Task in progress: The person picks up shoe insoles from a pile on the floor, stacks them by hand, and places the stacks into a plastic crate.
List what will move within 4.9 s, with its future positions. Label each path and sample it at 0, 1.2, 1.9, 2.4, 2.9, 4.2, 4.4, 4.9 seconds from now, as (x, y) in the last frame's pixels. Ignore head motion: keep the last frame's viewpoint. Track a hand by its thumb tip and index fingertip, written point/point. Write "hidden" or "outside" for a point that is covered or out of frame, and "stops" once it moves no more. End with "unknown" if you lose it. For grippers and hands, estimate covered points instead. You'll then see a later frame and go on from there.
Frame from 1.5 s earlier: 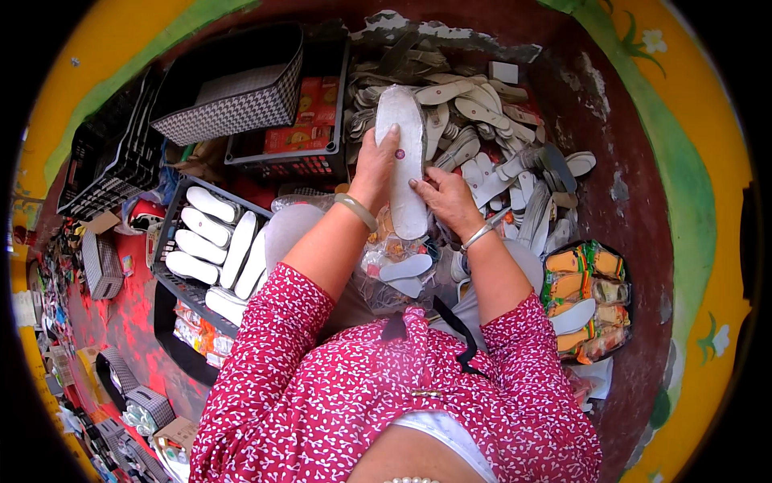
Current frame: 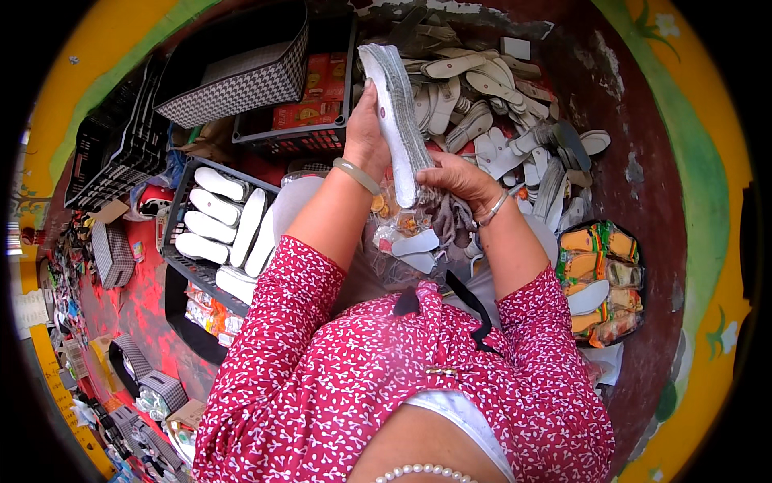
stack of white insoles: (397, 124) (383, 120) (435, 141) (445, 144) (449, 129) stops
left hand: (368, 81)/(392, 77) (339, 88)/(362, 81) (439, 108)/(435, 105) (452, 126)/(447, 117) (432, 110)/(438, 101) (439, 113)/(450, 106) (451, 126)/(458, 109) (428, 118)/(439, 109)
right hand: (418, 174)/(401, 167) (447, 178)/(449, 179) (450, 126)/(450, 113) (469, 119)/(464, 106) (442, 140)/(437, 123) (456, 138)/(450, 117) (446, 142)/(446, 119) (453, 139)/(450, 117)

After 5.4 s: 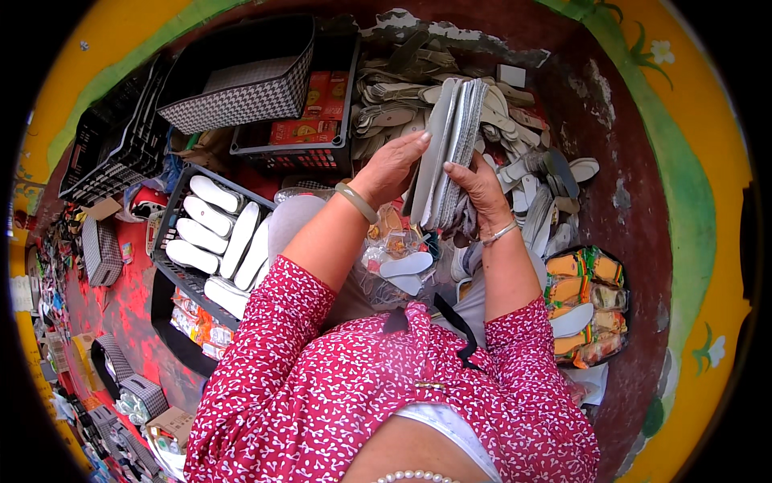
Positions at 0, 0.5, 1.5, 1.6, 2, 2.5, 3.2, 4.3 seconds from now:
stack of white insoles: (450, 153) (457, 154) (498, 146) (497, 143) (447, 172) (431, 198) (420, 191) (439, 186)
white insole: hidden hidden (375, 86) (343, 72) (363, 198) (377, 262) (382, 263) (247, 221)
left hand: (427, 135)/(444, 136) (440, 152)/(447, 134) (329, 117)/(359, 85) (304, 109)/(332, 74) (353, 188)/(350, 145) (359, 245)/(368, 212) (369, 243)/(374, 207) (232, 216)/(244, 213)
right hand: (449, 166)/(447, 143) (444, 170)/(445, 145) (482, 173)/(494, 144) (485, 172)/(498, 142) (446, 187)/(434, 174) (432, 207)/(411, 195) (430, 210)/(402, 195) (455, 189)/(423, 185)

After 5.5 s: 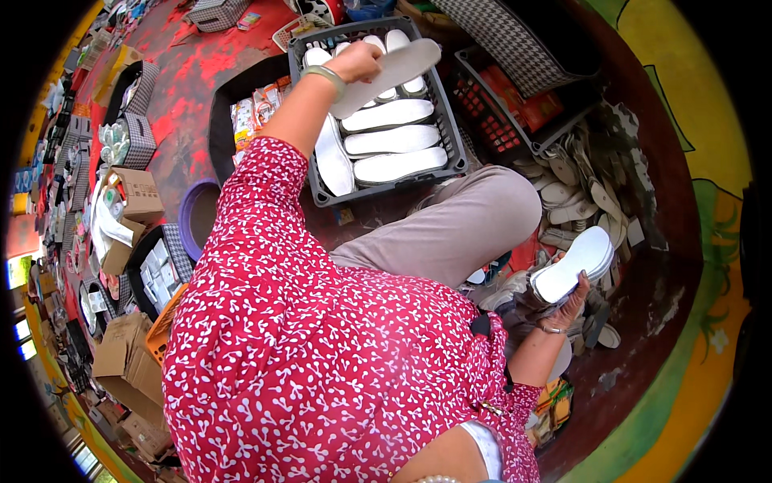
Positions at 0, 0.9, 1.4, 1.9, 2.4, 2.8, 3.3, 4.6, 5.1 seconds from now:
stack of white insoles: (572, 266) (564, 260) (567, 261) (570, 262) (580, 265) (572, 256) (561, 244) (565, 251) (572, 259)
white insole: (386, 76) (391, 136) (399, 140) stops
white insole: hidden hidden hidden hidden hidden hidden hidden (534, 228) (409, 60)
left hand: (379, 68)/(383, 68) (404, 150)/(408, 148) (396, 154)/(402, 150) (408, 160)/(409, 142) (437, 142)/(437, 130) (568, 266)/(574, 224) (557, 258)/(569, 228) (537, 217)/(552, 213) (411, 45)/(418, 38)

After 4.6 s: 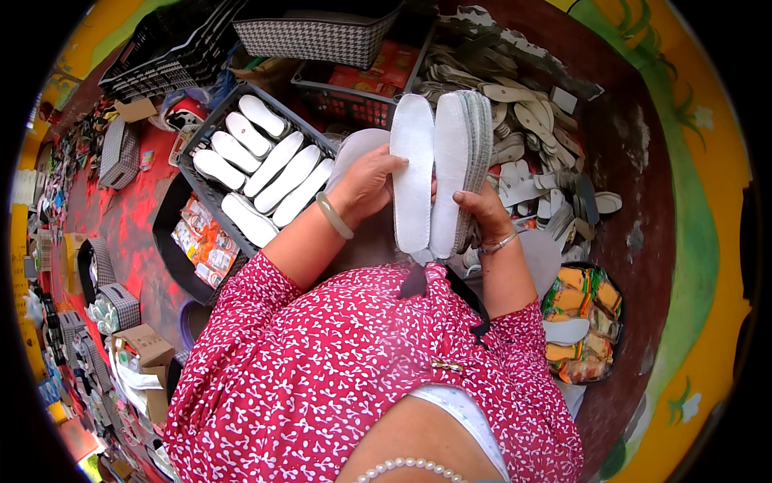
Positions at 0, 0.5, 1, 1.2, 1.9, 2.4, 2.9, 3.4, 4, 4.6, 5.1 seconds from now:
stack of white insoles: (460, 169) (481, 169) (480, 173) (478, 172) (468, 176) (465, 177) (463, 177) (463, 178) (467, 178) (469, 176) (452, 177)
white insole: (413, 173) (228, 128) (263, 153) (273, 156) (312, 183) (311, 191) (314, 191) (317, 187) (324, 185) (314, 189) (302, 194)
left hand: (405, 162)/(422, 146) (219, 117)/(222, 107) (247, 162)/(253, 153) (255, 162)/(261, 156) (307, 207)/(307, 206) (299, 195)/(293, 186) (304, 208)/(300, 189) (325, 192)/(319, 192) (329, 196)/(324, 191) (333, 143)/(333, 141) (449, 198)/(424, 142)
right hand: (459, 195)/(441, 171) (486, 183)/(467, 174) (486, 177)/(466, 178) (484, 176)/(467, 177) (472, 180)/(456, 183) (467, 179)/(453, 182) (465, 180)/(452, 184) (465, 181)/(451, 184) (471, 180)/(456, 184) (474, 190)/(452, 181) (437, 211)/(435, 179)

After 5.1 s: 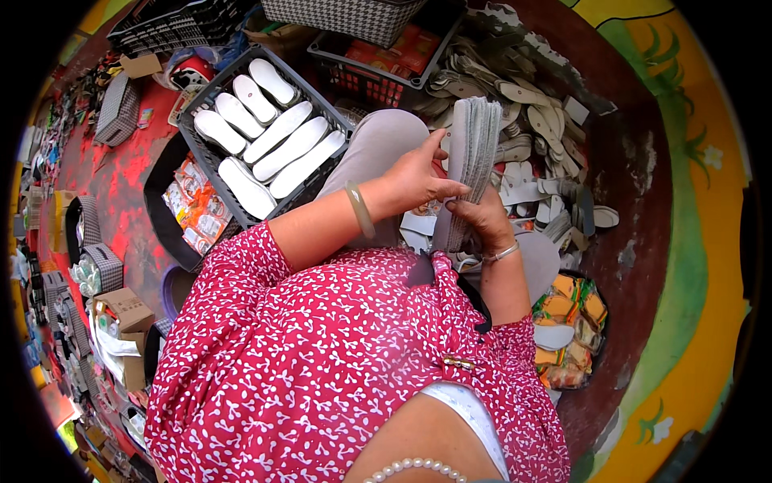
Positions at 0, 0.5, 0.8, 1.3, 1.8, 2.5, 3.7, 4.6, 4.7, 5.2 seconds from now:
stack of white insoles: (468, 169) (462, 172) (473, 171) (496, 169) (486, 172) (485, 173) (478, 175) stops
white insole: hidden hidden (438, 165) (368, 132) (222, 105) (254, 125) (295, 162) (304, 161) (305, 160) (309, 156)
left hand: (462, 190)/(443, 129) (454, 187)/(449, 140) (434, 174)/(444, 150) (377, 125)/(387, 110) (239, 107)/(243, 101) (265, 122)/(259, 121) (302, 164)/(317, 163) (319, 173)/(313, 161) (319, 172)/(312, 161) (332, 161)/(322, 155)
right hand: (448, 202)/(449, 169) (449, 206)/(442, 176) (462, 199)/(450, 170) (487, 190)/(477, 175) (484, 183)/(474, 173) (482, 181)/(469, 177) (475, 181)/(463, 179) (473, 180)/(460, 182) stops

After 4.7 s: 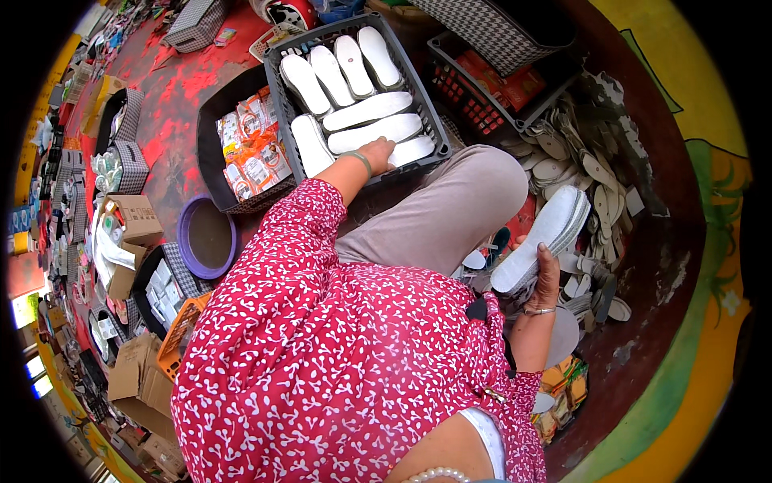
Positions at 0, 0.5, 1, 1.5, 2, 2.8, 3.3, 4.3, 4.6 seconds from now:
stack of white insoles: (544, 239) (541, 239) (538, 241) (544, 237) (561, 246) (554, 230) (549, 230) (550, 247) (547, 253)
white insole: hidden hidden hidden hidden hidden (540, 216) (515, 213) (310, 78) (334, 82)
left hand: (392, 167)/(389, 152) (408, 161)/(400, 152) (411, 162)/(405, 152) (383, 159)/(378, 159) (459, 138)/(457, 137) (542, 228)/(547, 213) (517, 206)/(523, 206) (302, 80)/(305, 72) (324, 80)/(323, 77)
right hand: (541, 245)/(526, 239) (538, 244)/(526, 235) (535, 246)/(525, 238) (547, 246)/(529, 237) (566, 268)/(541, 233) (533, 250)/(536, 218) (535, 249)/(531, 221) (553, 253)/(534, 247) (550, 255)/(535, 251)

